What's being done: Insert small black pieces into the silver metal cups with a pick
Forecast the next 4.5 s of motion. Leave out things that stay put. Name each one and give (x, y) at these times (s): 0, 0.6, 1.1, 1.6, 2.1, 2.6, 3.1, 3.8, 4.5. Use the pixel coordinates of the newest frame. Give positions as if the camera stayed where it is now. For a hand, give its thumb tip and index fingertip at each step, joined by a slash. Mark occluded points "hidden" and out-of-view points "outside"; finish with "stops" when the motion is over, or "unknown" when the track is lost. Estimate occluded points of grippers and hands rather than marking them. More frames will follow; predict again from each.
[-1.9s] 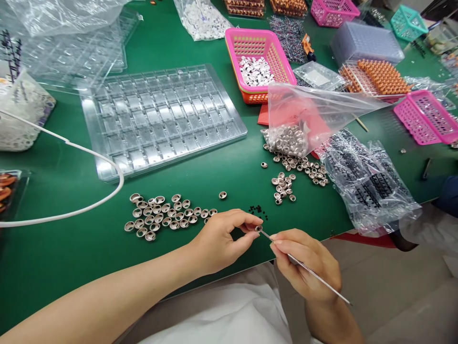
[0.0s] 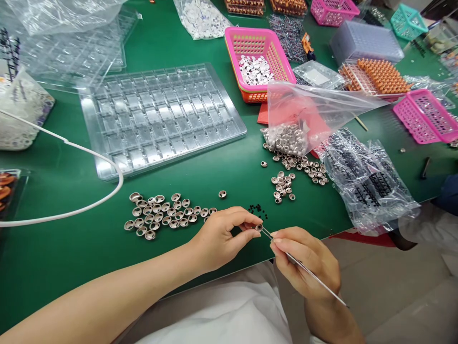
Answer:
silver metal cup: (258, 227) (259, 228) (264, 243) (265, 249) stops
metal tweezers (pick): (305, 268) (327, 273) (293, 278) (287, 282) (286, 285) (286, 286) (286, 283) (282, 280) (287, 281)
left hand: (257, 230)/(263, 226) (257, 232)/(262, 228) (264, 244)/(268, 243) (264, 248)/(270, 249) (262, 249)/(269, 252) (261, 252)/(269, 255) (262, 251)/(268, 254) (261, 254)/(269, 256) (264, 257)/(270, 258)
right hand: (278, 247)/(275, 245) (297, 248)/(291, 245) (274, 251)/(266, 249) (280, 264)/(264, 255) (286, 271)/(263, 259) (286, 274)/(263, 264) (287, 274)/(266, 261) (284, 270)/(262, 261) (283, 269)/(267, 261)

